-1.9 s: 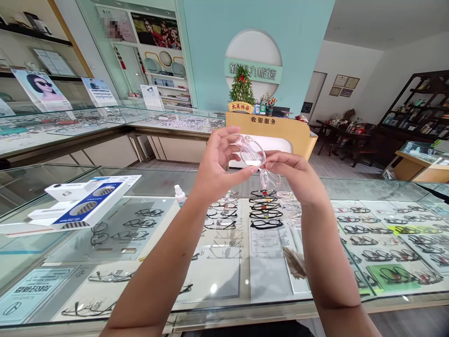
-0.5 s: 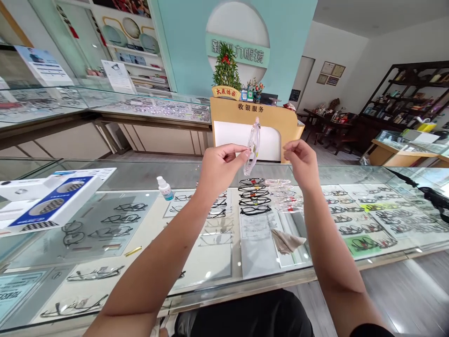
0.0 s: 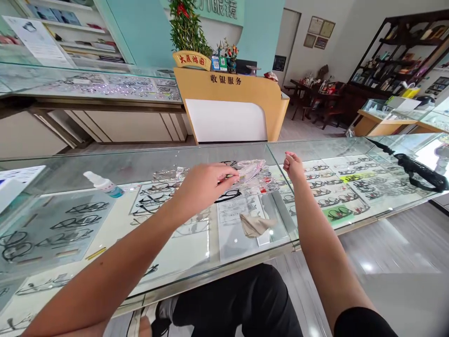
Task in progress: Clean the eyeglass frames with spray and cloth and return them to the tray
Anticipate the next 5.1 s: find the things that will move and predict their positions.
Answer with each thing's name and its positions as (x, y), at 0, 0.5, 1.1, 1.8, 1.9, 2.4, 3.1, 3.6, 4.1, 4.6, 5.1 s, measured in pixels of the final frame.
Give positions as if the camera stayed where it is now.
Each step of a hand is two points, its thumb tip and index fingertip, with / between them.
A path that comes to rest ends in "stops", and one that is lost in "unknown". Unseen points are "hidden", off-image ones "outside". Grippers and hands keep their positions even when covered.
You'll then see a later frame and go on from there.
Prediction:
clear pink eyeglasses with yellow sticker: (247, 171) (282, 196) (276, 193) (273, 191) (273, 191) (266, 192) stops
clear pink eyeglasses with red sticker: (262, 189) (262, 189) (262, 189) (262, 189) (262, 189) (262, 189) (269, 175) (210, 163) (181, 169) stops
left hand: (238, 177)/(239, 181) (272, 198)/(272, 203) (267, 198)/(267, 202) (268, 195)/(266, 196) (267, 194)/(265, 196) (266, 190)/(264, 192) (265, 179)/(264, 182) (206, 163)/(204, 163) (182, 169)/(179, 170) stops
right hand: (284, 152)/(289, 155) (297, 147)/(291, 158) (302, 145)/(293, 160) (300, 145)/(292, 160) (300, 145)/(293, 160) (299, 145)/(292, 160) (295, 146)/(288, 160) (261, 175)/(258, 175) (259, 175)/(258, 176) stops

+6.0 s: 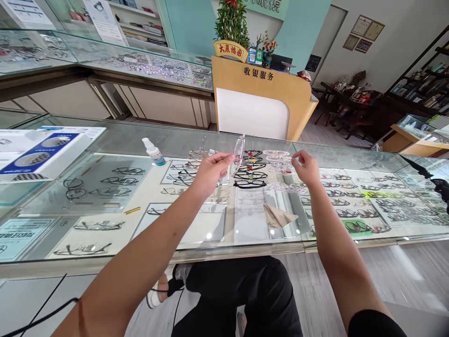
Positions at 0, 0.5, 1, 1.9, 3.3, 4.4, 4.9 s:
clear pink eyeglasses with red sticker: (238, 155) (237, 154) (241, 157) (242, 156) (250, 156) (249, 155) (256, 154)
left hand: (238, 159)/(235, 159) (234, 157)/(233, 159) (240, 162)/(238, 163) (238, 161)/(236, 163) (239, 161)/(236, 164) (239, 160)/(237, 162) (211, 148)/(209, 141)
right hand: (292, 161)/(291, 161) (237, 163)/(239, 167) (242, 164)/(245, 170) (246, 164)/(249, 170) (256, 163)/(260, 150) (236, 170)/(236, 158) (240, 167)/(238, 157)

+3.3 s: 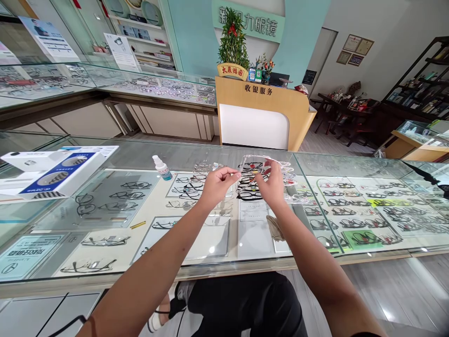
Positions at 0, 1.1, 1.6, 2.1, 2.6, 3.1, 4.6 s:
clear pink eyeglasses with red sticker: (253, 168) (252, 167) (258, 166) (262, 165) (263, 161) (257, 163) (250, 169)
small spray bottle of blue cleaner: (162, 168) (162, 168) (162, 168) (161, 168) (161, 167) (194, 163) (227, 184)
left hand: (242, 174)/(240, 176) (243, 173)/(240, 175) (216, 162)/(214, 156) (155, 153)/(149, 147) (175, 168)/(162, 163) (200, 150)/(198, 162) (238, 174)/(231, 193)
right hand: (259, 174)/(262, 162) (239, 182)/(239, 171) (243, 179)/(241, 169) (245, 178)/(243, 169) (252, 172)/(248, 167) (246, 178)/(241, 173) (246, 177)/(238, 176)

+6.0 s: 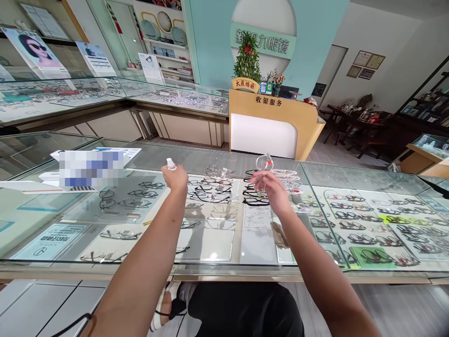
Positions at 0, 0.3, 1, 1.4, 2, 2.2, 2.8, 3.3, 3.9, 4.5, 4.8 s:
clear pink eyeglasses with red sticker: (262, 173) (262, 174) (282, 164) (281, 164) (280, 163) (276, 165) (264, 171) (255, 177) (250, 181) (251, 185) (251, 185)
beige cleaning cloth: (279, 236) (279, 236) (279, 236) (284, 235) (254, 190) (248, 183) (242, 182) (242, 173) (244, 174) (245, 177) (243, 178)
left hand: (180, 168)/(174, 167) (180, 169)/(171, 165) (261, 191)/(266, 190) (275, 236)/(281, 240) (253, 188)/(251, 182) (244, 173)/(244, 173) (244, 178)/(242, 171) (236, 167)/(239, 169) (248, 177)/(240, 173) (249, 176)/(247, 181) (252, 179)/(251, 175)
right hand: (263, 178)/(254, 177) (264, 179)/(256, 178) (283, 168)/(276, 166) (283, 167)/(274, 166) (282, 169)/(273, 167) (278, 170)/(270, 169) (269, 176)/(260, 177) (256, 184)/(248, 186) (248, 189)/(242, 194) (249, 191)/(242, 195) (247, 192)/(241, 199)

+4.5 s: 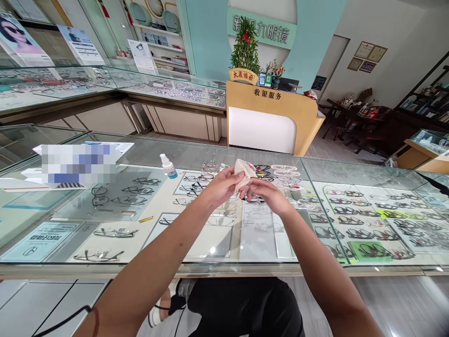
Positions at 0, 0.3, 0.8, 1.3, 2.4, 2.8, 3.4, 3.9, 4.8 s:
clear pink eyeglasses with red sticker: (251, 182) (252, 182) (250, 182) (246, 183) (260, 168) stops
beige cleaning cloth: (244, 173) (243, 175) (242, 174) (237, 175) (250, 186) (250, 184) stops
left hand: (249, 173)/(247, 178) (253, 176)/(251, 172) (248, 173)/(250, 176) (246, 167)/(244, 178) (259, 183)/(257, 187) (262, 189)/(262, 176) (254, 174)/(258, 180) (261, 186)/(258, 183) (256, 176)/(257, 177)
right hand: (249, 188)/(242, 192) (246, 189)/(240, 196) (252, 181)/(242, 191) (245, 186)/(237, 199) (262, 171)/(250, 176) (261, 172)/(249, 176) (257, 175)/(250, 191) (259, 173)/(247, 174) (257, 175)/(245, 176)

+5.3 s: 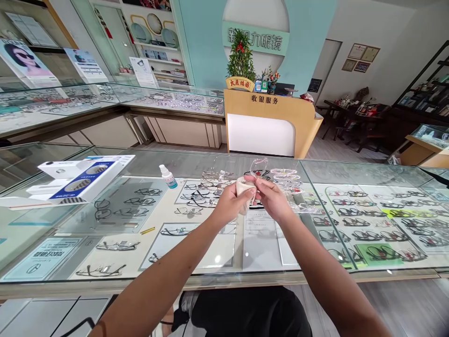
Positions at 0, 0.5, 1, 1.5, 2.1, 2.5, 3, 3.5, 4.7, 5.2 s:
clear pink eyeglasses with red sticker: (257, 173) (257, 174) (256, 175) (256, 172) (256, 174) (256, 174) (275, 165) (276, 163) (258, 189) (257, 162)
beige cleaning cloth: (246, 192) (249, 191) (244, 192) (249, 192) (246, 194) (246, 194) (243, 186) (267, 242) (266, 246) (266, 246)
left hand: (259, 190)/(256, 188) (258, 190)/(257, 191) (256, 185)/(255, 185) (256, 188)/(257, 189) (252, 182)/(257, 181) (259, 190)/(259, 193) (248, 177)/(248, 189) (277, 250)/(277, 234) (256, 200)/(252, 178) (251, 163)/(241, 141)
right hand: (257, 180)/(245, 180) (259, 176)/(249, 179) (255, 181)/(245, 187) (260, 177)/(247, 179) (257, 180)/(245, 183) (256, 180)/(245, 184) (278, 168)/(269, 169) (281, 165)/(270, 169) (264, 192)/(261, 208) (289, 157)/(264, 171)

